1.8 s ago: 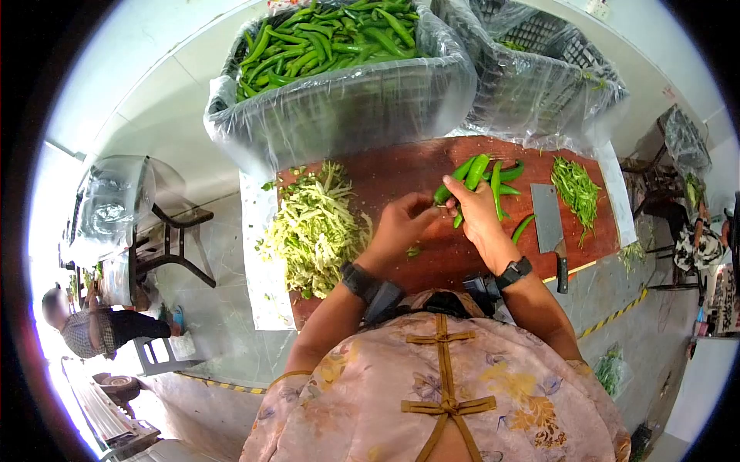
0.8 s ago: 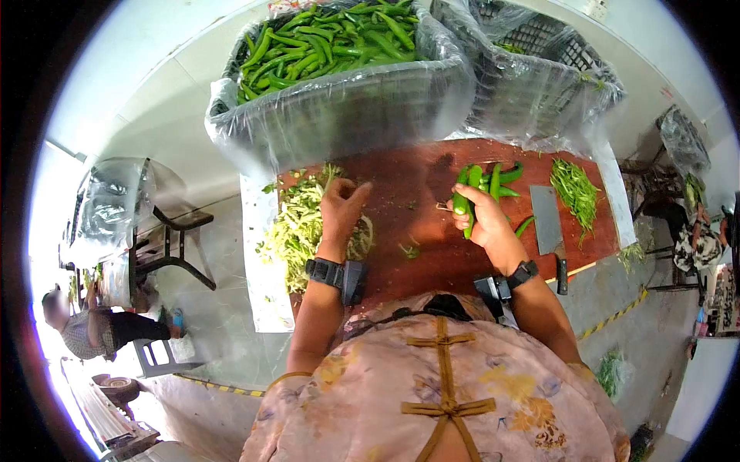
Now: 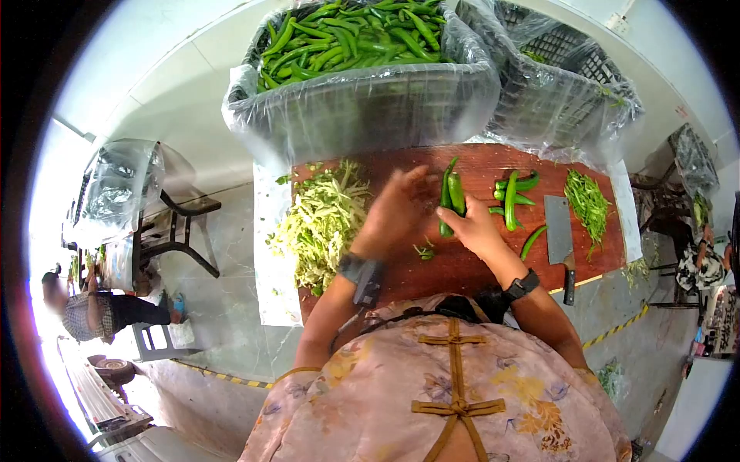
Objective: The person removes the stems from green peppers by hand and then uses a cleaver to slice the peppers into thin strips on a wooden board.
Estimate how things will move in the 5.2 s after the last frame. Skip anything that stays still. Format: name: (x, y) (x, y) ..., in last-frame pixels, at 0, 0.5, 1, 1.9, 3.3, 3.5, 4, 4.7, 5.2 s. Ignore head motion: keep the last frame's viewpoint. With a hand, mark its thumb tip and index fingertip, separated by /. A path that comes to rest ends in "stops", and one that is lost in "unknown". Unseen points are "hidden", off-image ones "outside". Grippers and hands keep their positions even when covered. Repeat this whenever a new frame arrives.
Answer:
long green pepper: (457, 194) (458, 207) (443, 216) (462, 208) (460, 235) (456, 235) (459, 233) (464, 237) (517, 212)
left hand: (385, 164)/(425, 161) (433, 186)/(448, 186) (432, 183)/(445, 179) (440, 205)/(443, 199) (450, 232)/(450, 229) (449, 230)/(452, 229) (456, 227)/(456, 222) (450, 218)/(452, 219) (341, 178)/(340, 163)
right hand: (439, 205)/(442, 198) (513, 171)/(456, 174) (484, 178)/(439, 180) (468, 215)/(460, 197) (471, 238)/(467, 225) (467, 236)/(461, 224) (466, 233)/(458, 228) (472, 231)/(462, 228) (523, 218)/(523, 209)

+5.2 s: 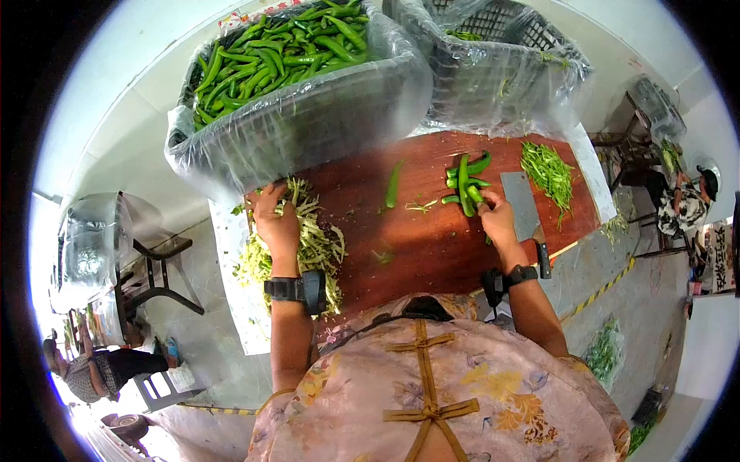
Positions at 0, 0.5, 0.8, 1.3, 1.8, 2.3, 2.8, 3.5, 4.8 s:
long green pepper: (475, 195) (475, 202) (474, 203) (486, 210) (486, 210) (453, 176) (415, 142) stops
small bunch of green peppers: (465, 180) (465, 180) (465, 180) (465, 180) (465, 180) (478, 179) (445, 150) (438, 155) (438, 155)
left hand: (287, 200)/(283, 185) (415, 224)/(426, 208) (410, 246)/(413, 238) (363, 223)/(366, 219) (384, 216)/(384, 205) (491, 235)/(501, 225) (453, 180)/(454, 173) (483, 198)/(490, 190) (536, 216)/(535, 212)
right hand: (480, 201)/(479, 192) (467, 203)/(477, 184) (466, 208)/(475, 187) (503, 204)/(511, 191) (537, 250)/(548, 239) (540, 249)/(549, 238) (544, 244)/(546, 240) (545, 245)/(549, 239) (547, 238)/(553, 232)

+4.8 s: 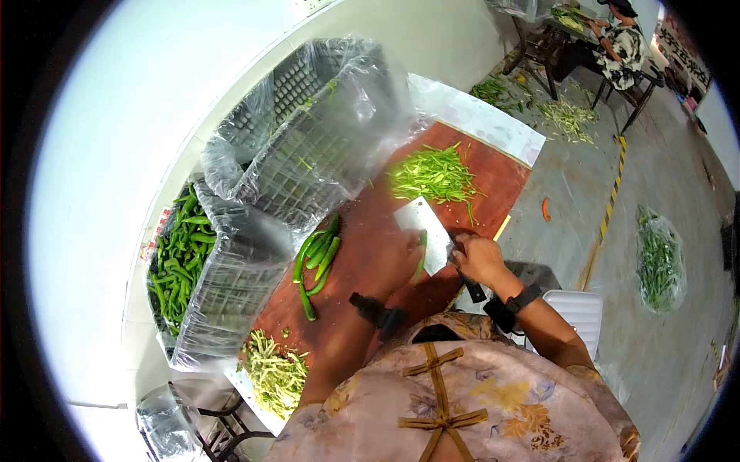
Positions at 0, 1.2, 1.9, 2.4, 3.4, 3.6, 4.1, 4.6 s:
small green pepper: (421, 252) (457, 244) (454, 245) (462, 245) (456, 240) (432, 271) (418, 271) (422, 269)
left hand: (420, 246)/(420, 241) (439, 245)/(441, 236) (442, 245)/(445, 238) (444, 247)/(447, 244) (276, 292)/(274, 288) (287, 304)/(286, 304) (414, 280)/(412, 269) (418, 274)/(416, 267)
right hand: (456, 251)/(461, 238) (460, 249)/(456, 239) (459, 247)/(452, 240) (465, 248)/(460, 240) (457, 246)/(454, 238) (427, 256)/(426, 250) (450, 263)/(444, 249) (465, 272)/(471, 263)

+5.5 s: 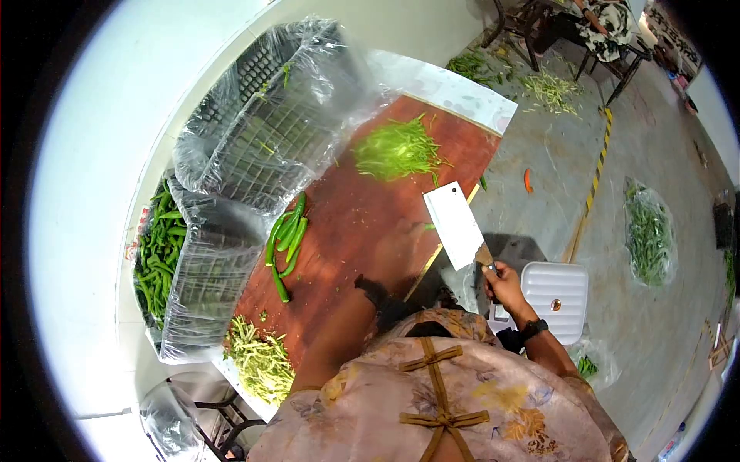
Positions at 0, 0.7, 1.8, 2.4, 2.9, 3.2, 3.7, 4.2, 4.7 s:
cleaver with black handle: (459, 231) (458, 240) (456, 241) (457, 242) (457, 243) (451, 235) (449, 238) (451, 247) (442, 239)
left hand: (428, 241)/(429, 224) (429, 253)/(435, 227) (422, 247)/(430, 224) (422, 246)/(432, 227) (424, 247)/(431, 226) (419, 249)/(430, 224) (416, 250)/(431, 227) (407, 253)/(414, 230) (409, 254)/(420, 230)
right hand: (483, 266)/(485, 271) (475, 278)/(474, 280) (473, 280)/(472, 284) (472, 283)/(471, 283) (473, 283)/(474, 289) (470, 276)/(469, 272) (467, 279)/(469, 283) (470, 286)/(471, 289) (461, 279)/(461, 276)

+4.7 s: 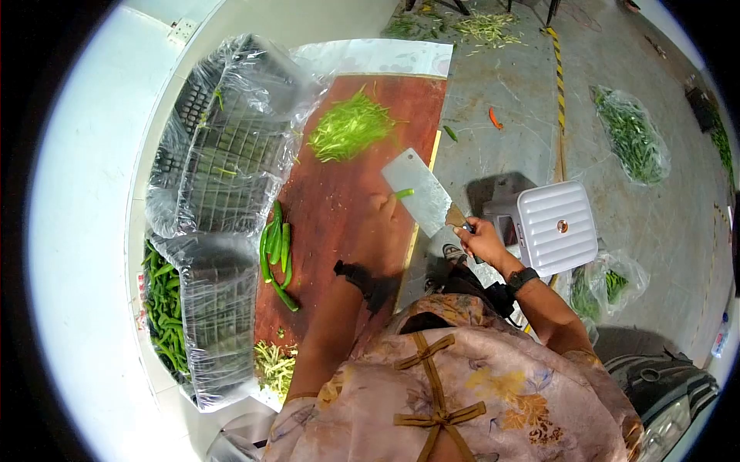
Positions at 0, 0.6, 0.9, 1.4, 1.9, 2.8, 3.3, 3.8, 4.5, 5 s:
cleaver with black handle: (423, 196) (422, 197) (423, 201) (413, 199) (412, 205) (395, 209) (393, 210) (390, 211) (396, 157) (388, 167)
small green pepper: (400, 194) (397, 195) (396, 195) (393, 198) (393, 199) (387, 197) (383, 200) (376, 199) (378, 208) (365, 219)
left hand: (393, 219)/(395, 193) (387, 225)/(387, 203) (384, 224)/(387, 201) (377, 230)/(378, 208) (377, 230)/(377, 207) (369, 231)/(369, 215) (370, 213)/(366, 207) (364, 209)/(365, 209) (358, 219)/(349, 208) (353, 233)/(350, 232)
right hand: (455, 228)/(455, 226) (456, 229)/(454, 226) (457, 229)/(460, 232) (447, 227)/(451, 231) (450, 233)/(450, 231) (433, 230)/(439, 233) (430, 231)/(435, 234) (426, 232)/(433, 235) (437, 198)/(439, 196) (428, 203)/(432, 197)

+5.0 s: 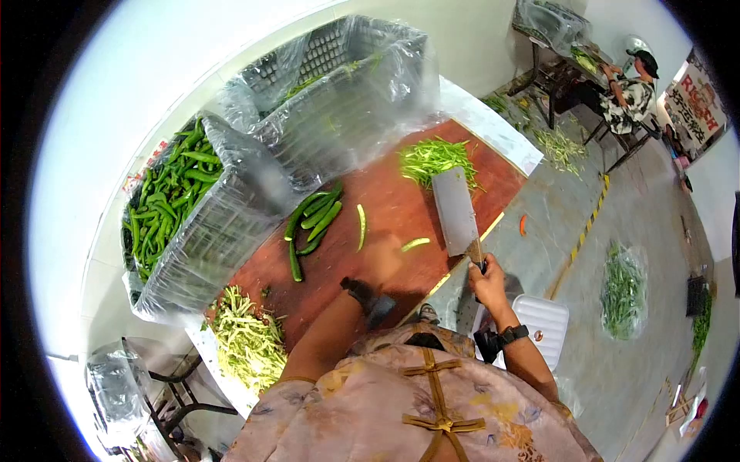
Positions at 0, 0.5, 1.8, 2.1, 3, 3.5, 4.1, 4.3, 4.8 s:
cleaver with black handle: (458, 216) (432, 258) (421, 254) (431, 252) (423, 247) (416, 238) (408, 230) (405, 227) (409, 242)
small green pepper: (414, 244) (384, 233) (390, 228) (390, 226) (383, 224) (380, 222) (380, 221) (376, 218) (376, 228)
left hand: (397, 248)/(394, 246) (373, 242)/(372, 241) (378, 246)/(381, 236) (384, 251)/(388, 241) (384, 257)/(388, 245) (386, 257)/(389, 242) (385, 257)/(389, 242) (386, 254)/(390, 240) (388, 262)/(394, 252)
right hand: (471, 261)/(476, 258) (466, 281)/(463, 262) (457, 285)/(456, 267) (464, 291)/(457, 270) (451, 289)/(439, 269) (443, 283)/(429, 260) (434, 272)/(423, 251) (430, 267)/(420, 248) (440, 281)/(427, 264)

